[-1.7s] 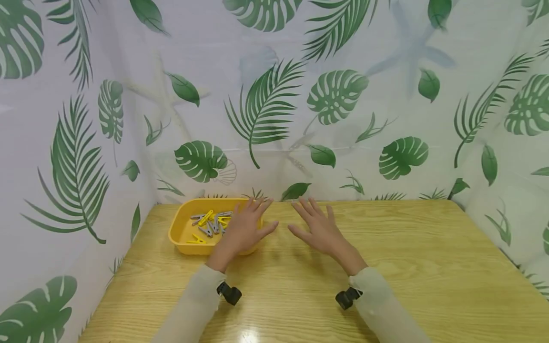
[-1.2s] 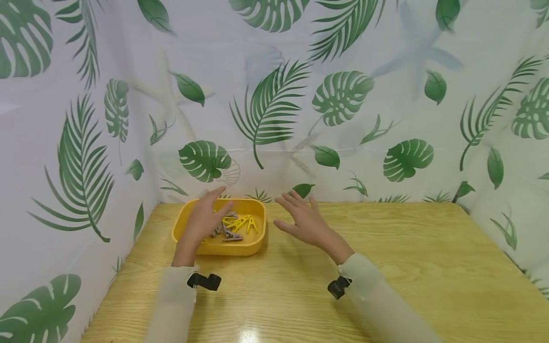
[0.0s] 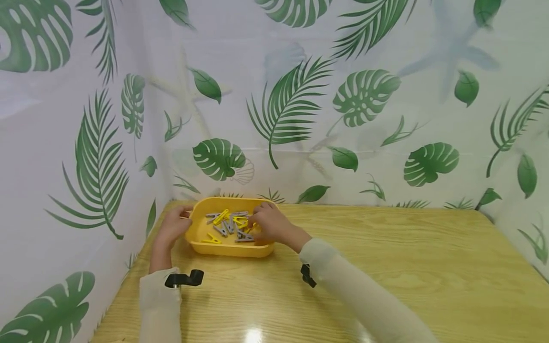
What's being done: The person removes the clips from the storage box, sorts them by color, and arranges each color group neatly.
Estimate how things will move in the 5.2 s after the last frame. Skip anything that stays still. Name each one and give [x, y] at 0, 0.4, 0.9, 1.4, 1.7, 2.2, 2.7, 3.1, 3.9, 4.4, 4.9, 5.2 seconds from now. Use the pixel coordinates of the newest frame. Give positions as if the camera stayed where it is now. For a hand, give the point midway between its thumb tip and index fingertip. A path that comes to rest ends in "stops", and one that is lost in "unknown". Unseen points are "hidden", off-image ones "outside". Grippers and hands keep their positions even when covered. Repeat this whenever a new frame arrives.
gray clothespin: [245, 238] [245, 238] [247, 239] [243, 240] [241, 237] [255, 222] [288, 213] [303, 219] stops
right hand: [262, 228] [261, 231] [262, 233] [258, 234] [258, 234] [271, 220] [297, 210] [312, 217] [313, 222] stops

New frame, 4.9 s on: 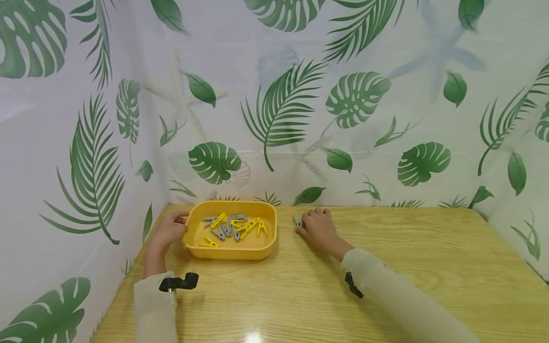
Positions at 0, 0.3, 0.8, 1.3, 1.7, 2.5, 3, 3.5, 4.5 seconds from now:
right hand: [307, 224] [307, 225] [306, 224] [293, 207] [262, 211] [249, 234] [252, 233] [251, 233] [247, 230]

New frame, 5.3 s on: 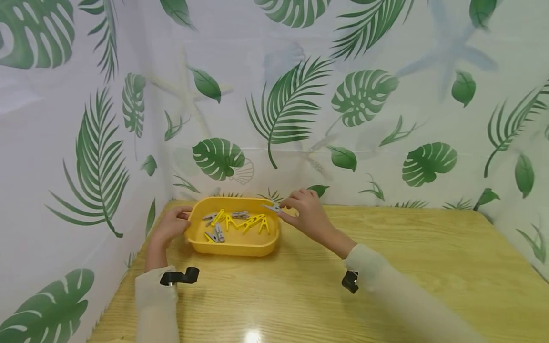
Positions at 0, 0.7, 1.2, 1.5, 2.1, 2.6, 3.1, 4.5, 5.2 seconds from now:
gray clothespin: [274, 209] [309, 207] [315, 221] [318, 224] [315, 223] stops
right hand: [287, 208] [318, 210] [325, 219] [326, 223] [323, 224] [319, 223] [316, 224] [257, 210] [234, 231]

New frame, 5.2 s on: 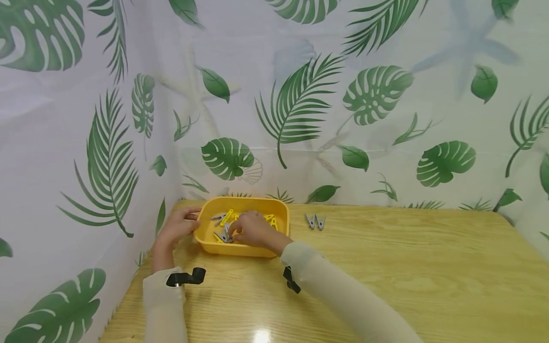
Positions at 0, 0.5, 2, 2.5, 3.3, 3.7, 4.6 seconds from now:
gray clothespin: [226, 231] [231, 231] [243, 225] [279, 208] [331, 215] [337, 224] [333, 223]
right hand: [243, 231] [245, 233] [263, 219] [297, 209] [343, 215] [348, 224] [341, 227]

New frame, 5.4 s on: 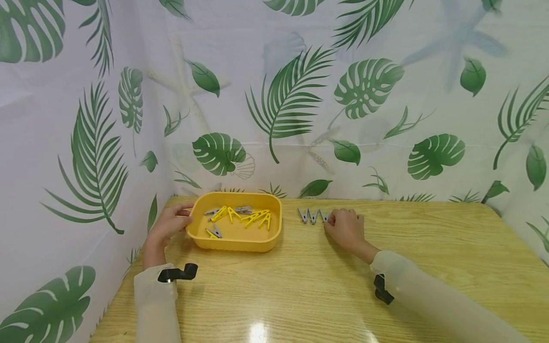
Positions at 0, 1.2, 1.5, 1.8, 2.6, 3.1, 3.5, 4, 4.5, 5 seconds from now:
gray clothespin: [215, 232] [215, 232] [215, 232] [216, 232] [215, 230] [216, 230] [224, 229] [245, 215] [286, 202] [320, 199]
right hand: [333, 220] [238, 217] [231, 223] [231, 226] [231, 228] [231, 229] [240, 228] [260, 215] [296, 202] [328, 204]

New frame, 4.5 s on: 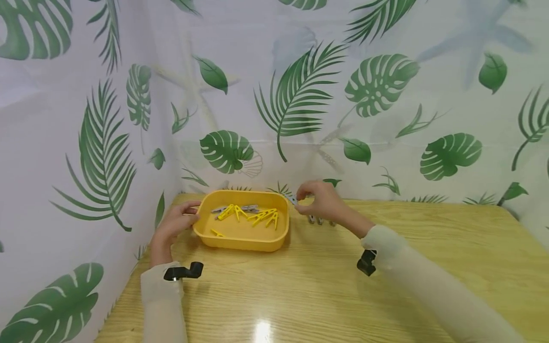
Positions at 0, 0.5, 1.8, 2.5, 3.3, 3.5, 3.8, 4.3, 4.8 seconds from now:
gray clothespin: [293, 201] [328, 199] [344, 218] stops
right hand: [304, 202] [337, 204] [351, 219] [350, 220] [349, 217] [348, 216] [344, 213] [321, 201] [290, 197]

